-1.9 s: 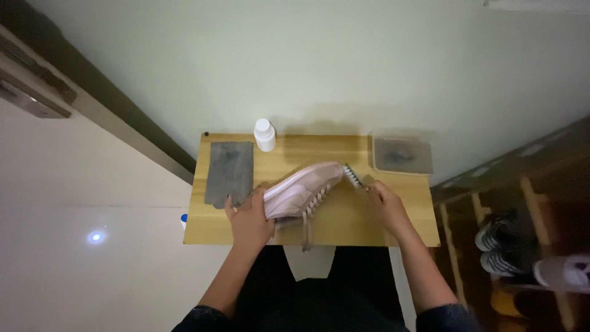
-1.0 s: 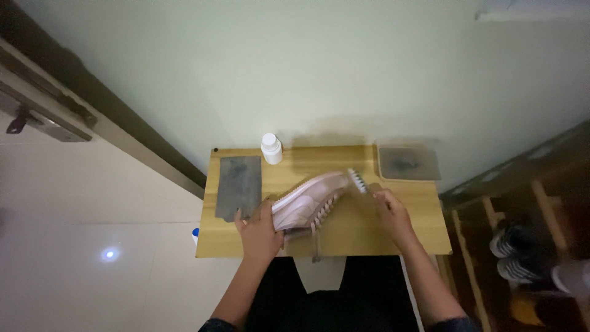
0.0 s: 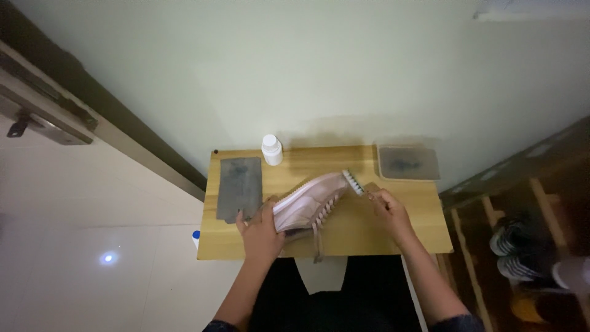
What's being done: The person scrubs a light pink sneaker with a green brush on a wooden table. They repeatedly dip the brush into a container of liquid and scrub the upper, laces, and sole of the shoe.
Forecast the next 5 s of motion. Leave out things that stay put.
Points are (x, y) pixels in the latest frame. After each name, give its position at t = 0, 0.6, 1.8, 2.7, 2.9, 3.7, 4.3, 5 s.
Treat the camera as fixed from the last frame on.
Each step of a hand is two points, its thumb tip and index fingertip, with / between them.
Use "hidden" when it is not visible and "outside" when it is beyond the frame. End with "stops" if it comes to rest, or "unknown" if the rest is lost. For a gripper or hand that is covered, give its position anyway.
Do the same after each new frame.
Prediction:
right hand: (372, 198)/(368, 198) (377, 195)/(374, 196) (373, 194)/(369, 196) (384, 191)/(380, 192) (382, 185)/(378, 186) (374, 198)/(371, 198) (374, 193)/(371, 195) (367, 206)/(362, 205)

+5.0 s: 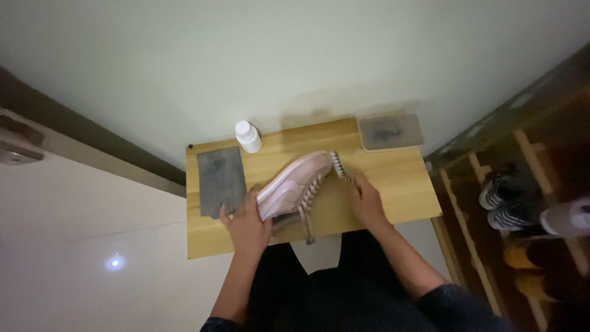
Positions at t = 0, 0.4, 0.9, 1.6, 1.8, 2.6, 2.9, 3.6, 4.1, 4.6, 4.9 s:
green scrub brush: (339, 168) (334, 164) (323, 163) (329, 158) (334, 161) (328, 175) (332, 166) (330, 175) (331, 153) (334, 150) (328, 154)
left hand: (267, 214)/(257, 193) (257, 213)/(258, 204) (307, 214)/(288, 182) (287, 210)/(270, 196) (283, 205)/(277, 212) (268, 196)/(260, 184) (268, 198)/(264, 189) (274, 200)/(267, 185) (266, 197)/(263, 187) stops
right hand: (352, 182)/(346, 181) (347, 175)/(342, 173) (342, 175)/(337, 173) (345, 169)/(341, 167) (352, 176)/(346, 170) (343, 183)/(345, 179) (351, 175)/(356, 177) (360, 179)/(362, 180) (351, 162)/(359, 169) (357, 157)/(367, 165) (345, 164)/(358, 170)

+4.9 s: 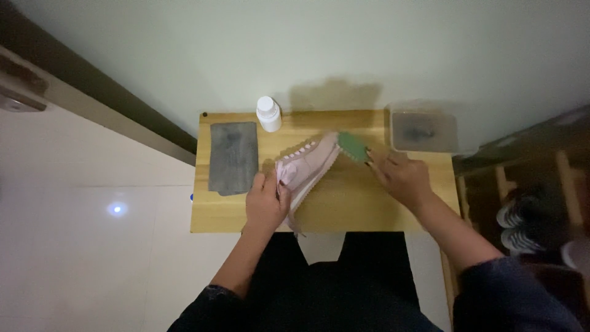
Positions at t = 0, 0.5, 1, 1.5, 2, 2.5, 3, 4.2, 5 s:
light pink sneaker: (305, 169) (304, 167) (302, 168) (297, 173) (294, 178) (297, 175) stops
green scrub brush: (355, 148) (328, 183) (316, 193) (320, 194) (314, 206) (305, 213) (309, 218) (319, 206) (309, 217)
left hand: (280, 184)/(276, 170) (278, 183)/(275, 171) (278, 184)/(275, 173) (277, 193)/(270, 163) (240, 211)/(241, 192) (277, 184)/(272, 188) (284, 185)/(275, 192) (294, 224)/(282, 190) (295, 223)/(283, 189)
right hand: (372, 163)/(385, 171) (350, 197)/(359, 209) (334, 217)/(346, 221) (341, 208)/(352, 216) (335, 221)/(348, 229) (328, 232)/(332, 235) (325, 230)/(337, 240) (341, 220)/(354, 225) (331, 232)/(337, 235)

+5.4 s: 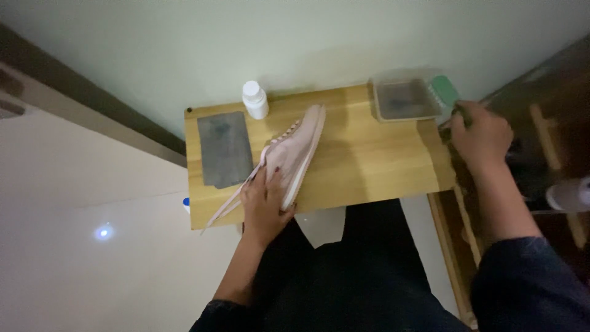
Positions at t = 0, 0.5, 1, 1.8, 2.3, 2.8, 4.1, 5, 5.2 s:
green scrub brush: (446, 93) (434, 91) (435, 91) (441, 116) (396, 108) (402, 103) (350, 118) (350, 113) (345, 140)
right hand: (459, 115)/(458, 103) (454, 109)/(442, 98) (444, 104)/(443, 102) (448, 104)/(462, 116) (412, 100)/(421, 100) (415, 124)/(416, 117) (380, 123)/(368, 116) (378, 118)/(368, 113) (377, 135)/(365, 135)

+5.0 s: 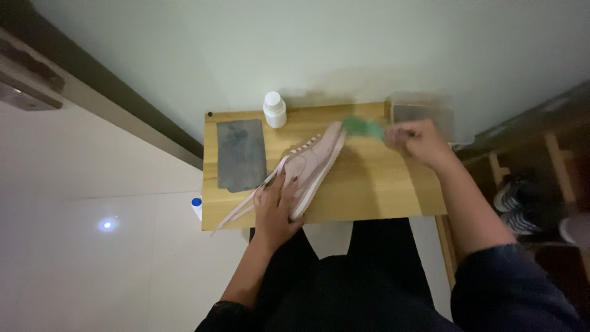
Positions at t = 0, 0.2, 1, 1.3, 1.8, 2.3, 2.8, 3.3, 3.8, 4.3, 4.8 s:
green scrub brush: (367, 129) (360, 154) (337, 181) (337, 189) (329, 196) (324, 205) (328, 197) (329, 182) (326, 185) (328, 184) (317, 211)
left hand: (300, 215)/(296, 180) (301, 216)/(296, 180) (304, 216)/(300, 180) (304, 217)/(300, 181) (307, 215)/(300, 180) (312, 212)/(301, 177) (307, 214)/(300, 178) (305, 214)/(285, 166) (308, 217)/(289, 169) (307, 217)/(290, 169) (315, 216)/(299, 175)
right hand: (394, 136)/(384, 130) (393, 152)/(380, 151) (363, 193)/(358, 191) (358, 191)/(366, 201) (350, 199)/(346, 209) (345, 213)/(343, 217) (350, 206)/(343, 205) (350, 190)/(349, 200) (349, 195)/(345, 195) (354, 193)/(353, 204) (344, 216)/(338, 222)

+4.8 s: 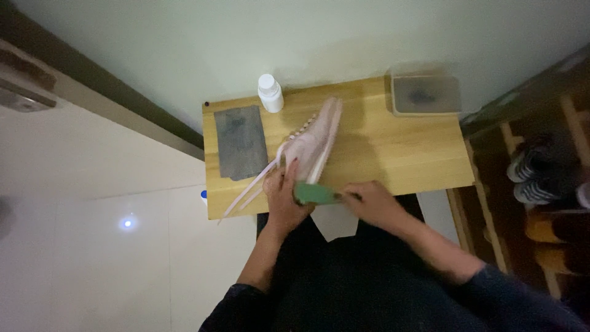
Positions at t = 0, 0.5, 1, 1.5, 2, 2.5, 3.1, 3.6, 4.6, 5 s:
light pink sneaker: (309, 148) (315, 150) (329, 154) stops
green scrub brush: (318, 194) (336, 195) (347, 187) (349, 179) (348, 178) (354, 169) (346, 190) (341, 185) (328, 198) (336, 188)
left hand: (316, 199)/(297, 158) (316, 202)/(304, 159) (323, 185)/(315, 154) (322, 183)/(313, 155) (319, 181)/(310, 155) (318, 183)/(309, 156) (313, 180)/(306, 151) (316, 182)/(310, 154) stops
right hand: (345, 197)/(340, 204) (362, 196)/(356, 198) (369, 190)/(363, 190) (373, 180)/(366, 180) (373, 181)/(367, 183) (377, 171)/(370, 170) (369, 175)/(365, 176) (351, 163)/(355, 157) (328, 164)/(335, 137) (335, 160)/(356, 164)

